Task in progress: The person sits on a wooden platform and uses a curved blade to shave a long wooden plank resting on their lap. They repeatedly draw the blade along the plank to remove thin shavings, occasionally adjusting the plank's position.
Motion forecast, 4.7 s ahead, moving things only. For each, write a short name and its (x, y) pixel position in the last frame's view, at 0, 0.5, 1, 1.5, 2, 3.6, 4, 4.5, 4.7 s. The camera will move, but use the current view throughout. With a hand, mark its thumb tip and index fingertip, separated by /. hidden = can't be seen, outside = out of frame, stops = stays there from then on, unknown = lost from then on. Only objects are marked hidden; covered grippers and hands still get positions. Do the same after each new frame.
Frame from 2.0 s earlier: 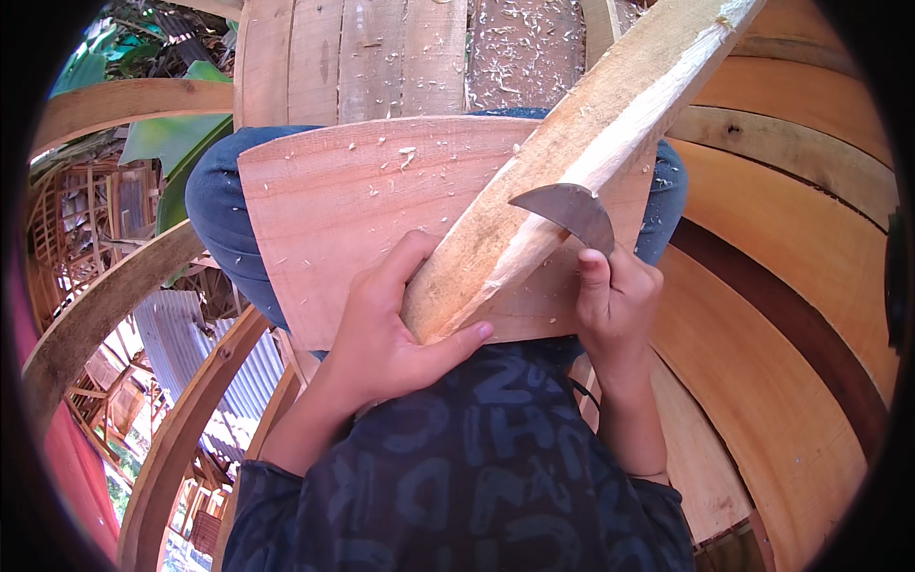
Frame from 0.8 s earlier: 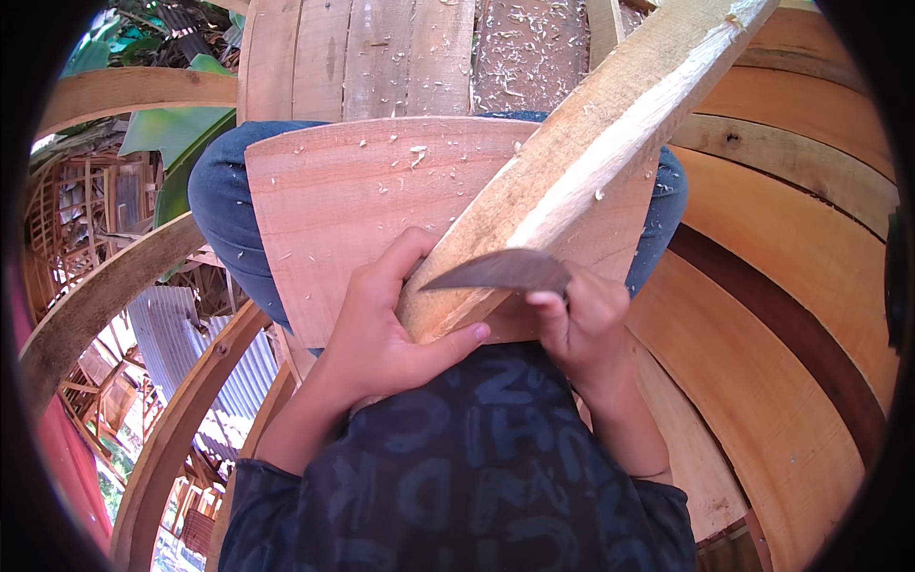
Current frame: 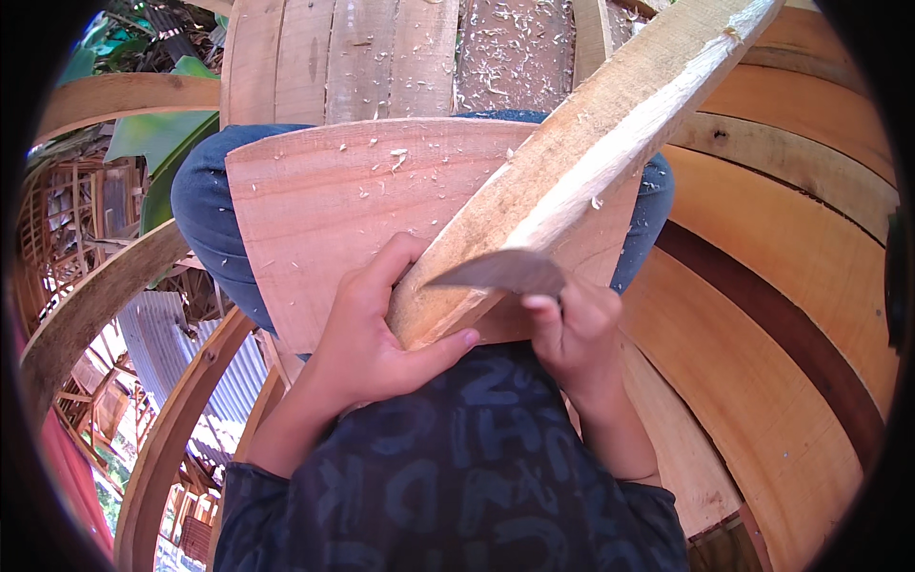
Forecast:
long pale wooden plank: (583, 149) (579, 147) (602, 142) (604, 127) (591, 132) (608, 117) (614, 118) (625, 129) (609, 136)
curved blade knife: (526, 273) (659, 185) (581, 253) (597, 220) (557, 258) (588, 227) (609, 216) (725, 216) (539, 280)
left hand: (470, 336)/(448, 262) (467, 335)/(445, 265) (464, 330)/(436, 263) (459, 323)/(434, 257) (454, 329)/(432, 252) (460, 322)/(433, 254) (462, 322)/(434, 255) (458, 329)/(432, 264) (457, 327)/(429, 263)
right hand: (525, 277)/(549, 291) (592, 232)/(596, 270) (558, 279)/(587, 297) (595, 231)/(625, 261) (539, 276)/(596, 292) (556, 242)/(620, 262) (577, 227)/(641, 253) (727, 225)/(706, 264) (514, 295)/(575, 303)

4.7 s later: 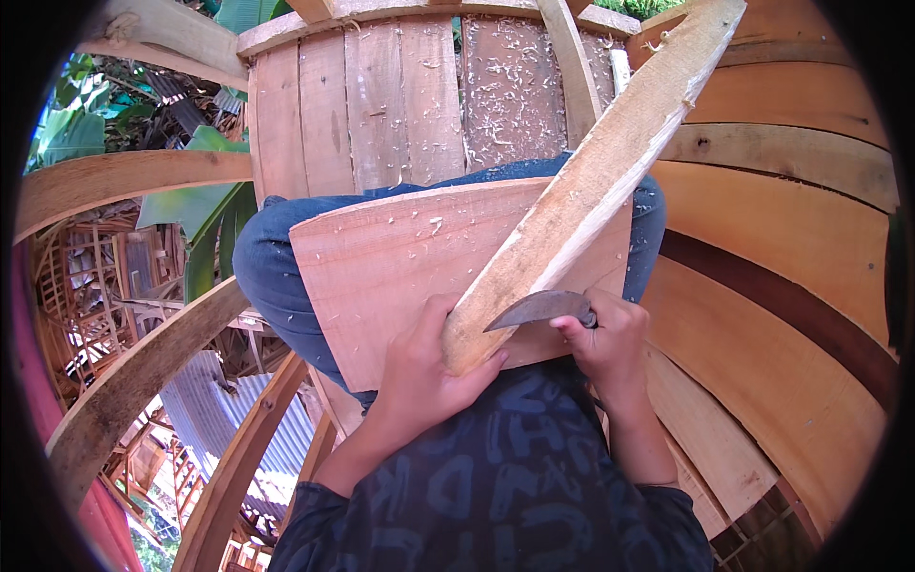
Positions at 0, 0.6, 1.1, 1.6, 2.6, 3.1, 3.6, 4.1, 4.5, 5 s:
long pale wooden plank: (602, 174) (612, 166) (596, 164) (606, 170) (600, 177) (612, 185) (579, 188) (574, 192) (573, 188) (572, 167)
curved blade knife: (563, 305) (661, 255) (607, 254) (560, 307) (586, 276) (743, 205) (648, 214) (568, 274) (720, 215) (601, 233)
right hand: (543, 320)/(597, 320) (650, 271)/(657, 297) (577, 270)/(640, 273) (536, 328)/(590, 322) (567, 295)/(621, 304) (723, 217)/(724, 259) (647, 236)/(656, 267) (566, 288)/(594, 302) (711, 232)/(705, 274) (589, 258)/(619, 269)

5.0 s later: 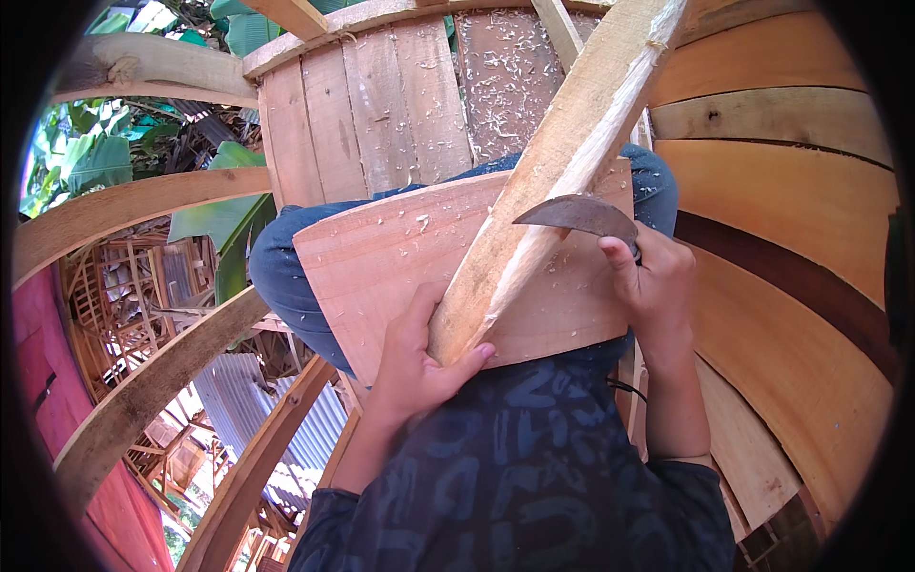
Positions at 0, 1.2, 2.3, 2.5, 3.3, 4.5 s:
long pale wooden plank: (565, 152) (568, 151) (646, 144) (650, 131) (582, 89) (612, 150)
curved blade knife: (602, 219) (628, 177) (657, 206) (658, 202) (574, 265) (726, 155)
left hand: (492, 348)/(465, 286) (494, 342)/(463, 291) (479, 378)/(441, 304) (507, 367)/(457, 309) (479, 340)/(439, 313) (487, 344)/(448, 309)
right hand: (587, 246)/(626, 257) (625, 203)/(635, 237) (586, 216)/(581, 203) (577, 223)/(579, 212) (563, 290)/(605, 300) (699, 169)/(725, 220)

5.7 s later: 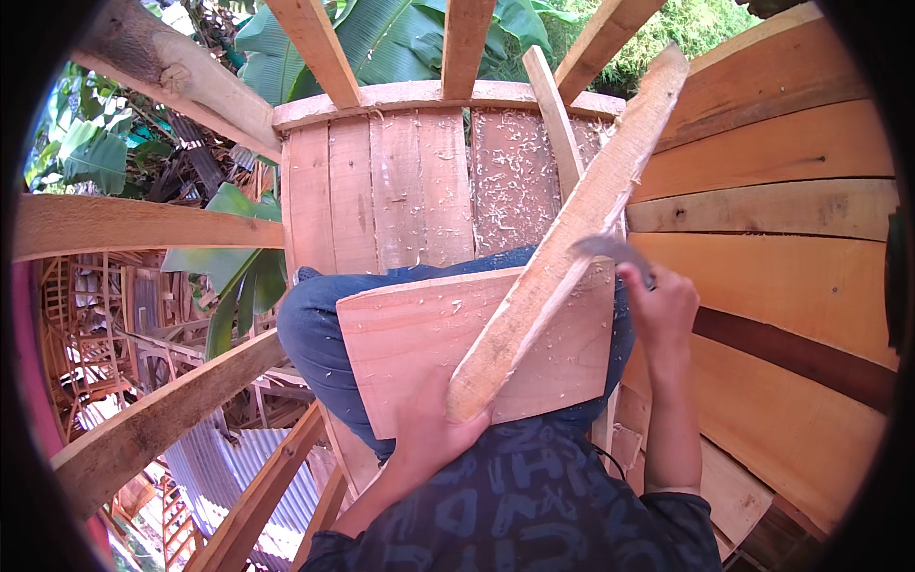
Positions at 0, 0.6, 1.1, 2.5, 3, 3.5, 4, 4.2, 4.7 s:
long pale wooden plank: (583, 226) (580, 208) (555, 174) (564, 199) (572, 207) (572, 216) (580, 218) (572, 214) (567, 221)
curved blade knife: (625, 255) (614, 259) (547, 309) (553, 324) (557, 322) (567, 318) (527, 364) (556, 324) (563, 311)
right hand: (617, 263)/(652, 290) (585, 278)/(628, 286) (532, 327)/(591, 319) (545, 343)/(583, 347) (549, 343)/(582, 353) (553, 345)/(589, 351) (531, 370)/(570, 374) (547, 346)/(583, 359) (546, 340)/(582, 351)

